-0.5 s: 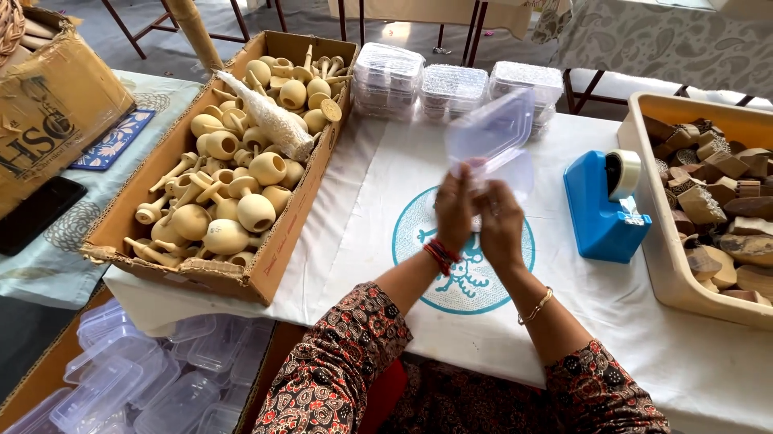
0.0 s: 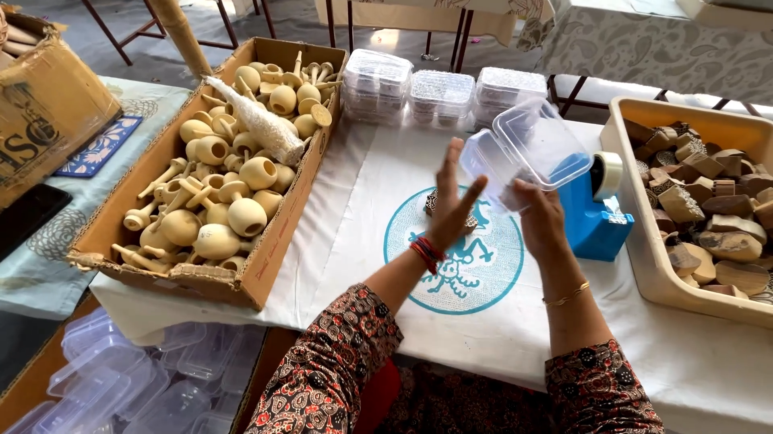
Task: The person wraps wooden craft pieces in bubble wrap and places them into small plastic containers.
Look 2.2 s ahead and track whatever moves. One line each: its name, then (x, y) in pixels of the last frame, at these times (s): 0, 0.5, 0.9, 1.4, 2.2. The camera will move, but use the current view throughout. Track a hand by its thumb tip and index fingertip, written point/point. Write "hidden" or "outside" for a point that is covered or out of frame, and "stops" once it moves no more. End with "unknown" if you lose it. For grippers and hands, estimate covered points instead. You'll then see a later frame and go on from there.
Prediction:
clear plastic hinged container: (523, 154) (502, 162) (499, 163) (493, 164) (495, 172)
left hand: (478, 182)/(458, 140) (478, 191)/(478, 179) (493, 198)/(491, 176) (466, 168)/(489, 153) (474, 173)/(495, 156)
right hand: (523, 182)/(516, 174) (499, 186)/(524, 172) (499, 189)/(517, 163) (507, 180)/(507, 165) (508, 175)/(516, 144)

